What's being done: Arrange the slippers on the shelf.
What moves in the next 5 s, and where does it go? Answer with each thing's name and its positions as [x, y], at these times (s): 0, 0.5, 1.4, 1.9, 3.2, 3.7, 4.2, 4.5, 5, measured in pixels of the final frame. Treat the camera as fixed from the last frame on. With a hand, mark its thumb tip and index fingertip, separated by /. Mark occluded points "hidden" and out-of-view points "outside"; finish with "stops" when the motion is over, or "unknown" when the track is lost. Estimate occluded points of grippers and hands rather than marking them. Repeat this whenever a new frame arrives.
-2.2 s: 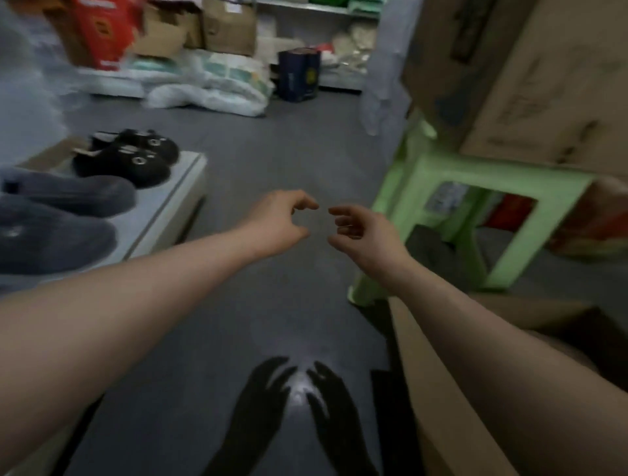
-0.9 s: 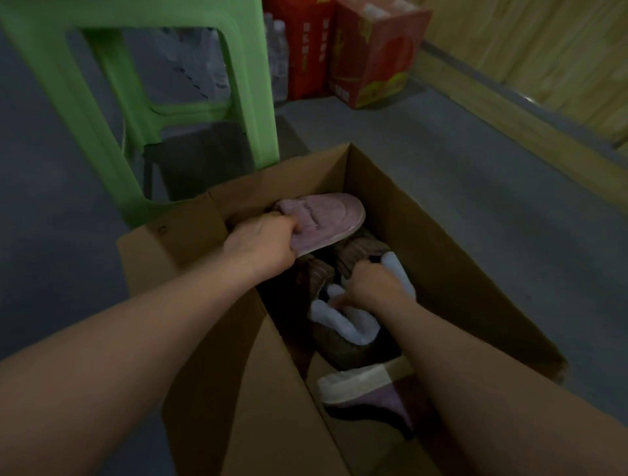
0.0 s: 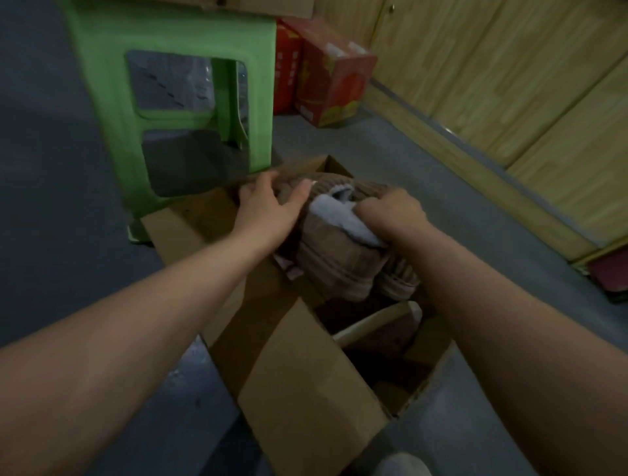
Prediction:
brown fur-lined slipper: [332, 240] [188, 226] outside outside hidden hidden hidden hidden hidden
brown fur-lined slipper: [391, 245] [272, 222] [52, 290] outside hidden hidden hidden hidden hidden
left hand: [308, 181]/[281, 174] [200, 203]/[142, 170] outside outside unknown
right hand: [358, 201]/[368, 209] [248, 148]/[263, 165] [42, 196]/[71, 211] outside unknown

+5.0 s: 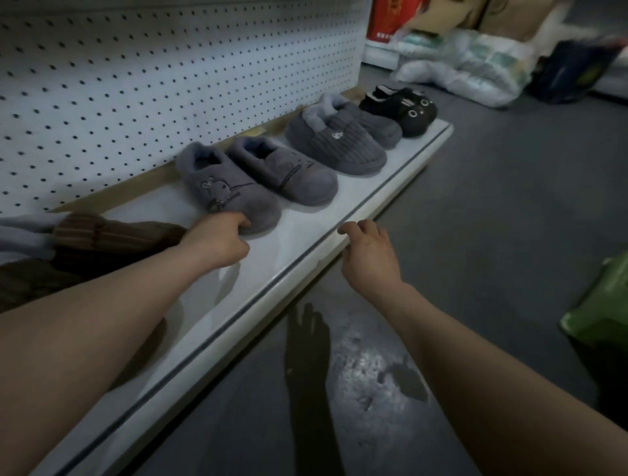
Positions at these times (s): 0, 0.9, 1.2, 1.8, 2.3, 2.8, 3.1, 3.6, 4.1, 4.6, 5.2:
left hand: [243, 241]/[248, 219] outside outside outside outside outside outside outside outside unknown
right hand: [354, 253]/[343, 229] outside outside outside outside outside outside outside outside unknown

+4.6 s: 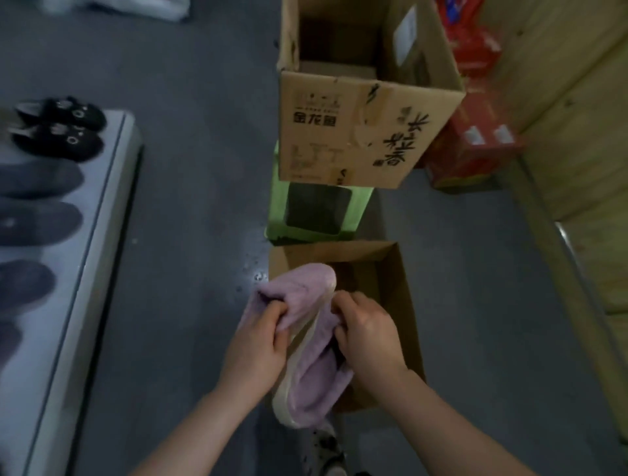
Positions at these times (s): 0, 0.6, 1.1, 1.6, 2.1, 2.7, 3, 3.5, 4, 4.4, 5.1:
purple ribbed slipper: [291, 296] outside hidden hidden hidden hidden hidden hidden hidden hidden hidden
purple ribbed slipper: [316, 371] outside hidden hidden hidden hidden hidden hidden hidden hidden hidden
left hand: [287, 321]/[290, 313] outside unknown
right hand: [330, 321]/[330, 313] [377, 449]/[281, 407] unknown

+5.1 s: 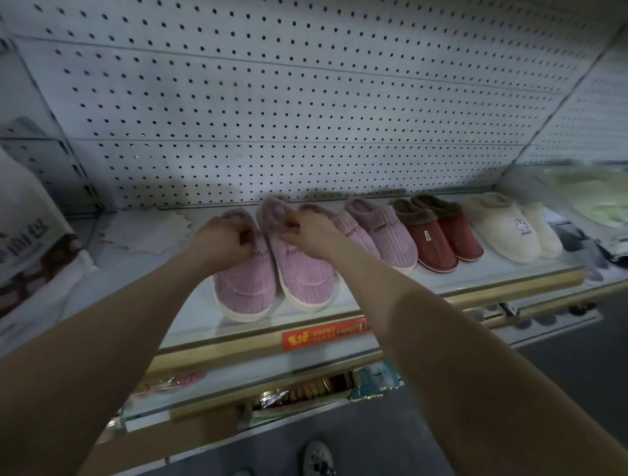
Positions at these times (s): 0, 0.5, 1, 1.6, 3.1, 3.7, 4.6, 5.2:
purple ribbed slipper: [244, 267] [244, 271] [244, 273] [244, 270] [237, 270] [224, 261] [203, 265] [207, 264]
purple ribbed slipper: [297, 255] [293, 263] [299, 266] [299, 266] [283, 255] [271, 250] [263, 246] [258, 248]
purple ribbed slipper: [351, 236] [351, 236] [351, 236] [350, 247] [339, 242] stops
purple ribbed slipper: [385, 234] [385, 234] [385, 234] [372, 218] [381, 234] stops
left hand: [250, 238]/[251, 233] [262, 248]/[262, 229] [298, 246]/[284, 227] [340, 238]/[347, 218] [263, 269]/[250, 230] [252, 261]/[243, 226] [224, 265]/[226, 240] [233, 264]/[240, 224]
right hand: [284, 231]/[285, 224] [290, 248]/[289, 225] [328, 250]/[324, 228] [389, 241]/[372, 216] [277, 295]/[310, 237] [264, 293]/[301, 232] [255, 285]/[308, 238] [254, 289]/[297, 259]

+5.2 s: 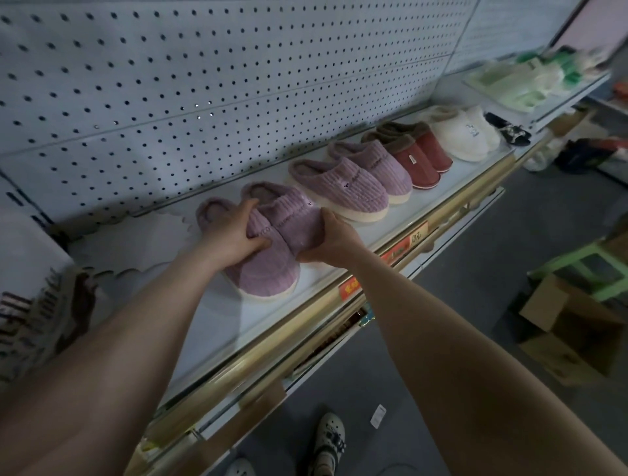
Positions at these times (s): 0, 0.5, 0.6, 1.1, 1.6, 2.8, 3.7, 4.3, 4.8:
purple ribbed slipper: [250, 250] [252, 251] [252, 252] [251, 251] [234, 236] stops
purple ribbed slipper: [341, 189] [341, 189] [341, 189] [341, 189] [346, 191] [333, 196] [337, 192] [330, 180] [330, 180]
left hand: [271, 242]/[255, 200] [279, 229]/[259, 204] [279, 229]/[263, 206] [278, 215]/[269, 207] [339, 184]/[336, 170] [358, 174]/[332, 165] [371, 200]/[336, 156] [399, 161]/[385, 133] [420, 150]/[400, 140]
right hand: [297, 259]/[319, 217] [301, 262]/[323, 213] [300, 262]/[322, 216] [324, 235]/[327, 220] [399, 190]/[390, 167] [381, 199]/[389, 158] [380, 201]/[386, 156] [430, 158]/[426, 144] [451, 147]/[440, 133]

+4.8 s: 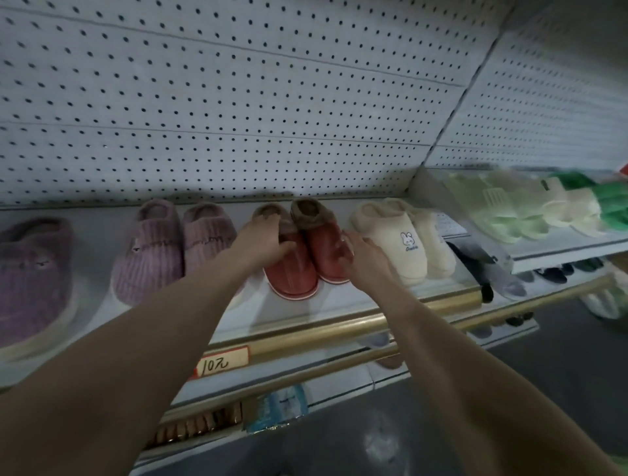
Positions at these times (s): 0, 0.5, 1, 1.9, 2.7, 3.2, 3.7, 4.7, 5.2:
red slipper with brown collar: [325, 241] [328, 246] [328, 246] [337, 237] stops
cream bunny slipper: [392, 238] [392, 238] [392, 238] [392, 238] [397, 243] [396, 240] [400, 237] [406, 238] [412, 246]
cream bunny slipper: [432, 240] [432, 240] [432, 240] [432, 240] [438, 238] [433, 236] [432, 234] [435, 233] [452, 249]
left hand: [294, 245]/[278, 224] [299, 257]/[276, 221] [299, 269]/[279, 209] [341, 249]/[333, 211] [427, 269]/[405, 216] [416, 271]/[404, 210] [418, 275]/[404, 214] [416, 269]/[403, 216] [457, 239]/[454, 198]
right hand: [346, 254]/[344, 232] [323, 237]/[328, 216] [323, 258]/[338, 218] [363, 242]/[371, 216] [445, 252]/[441, 219] [430, 254]/[434, 220] [429, 251]/[432, 220] [435, 252]/[438, 228] [483, 233]/[481, 210]

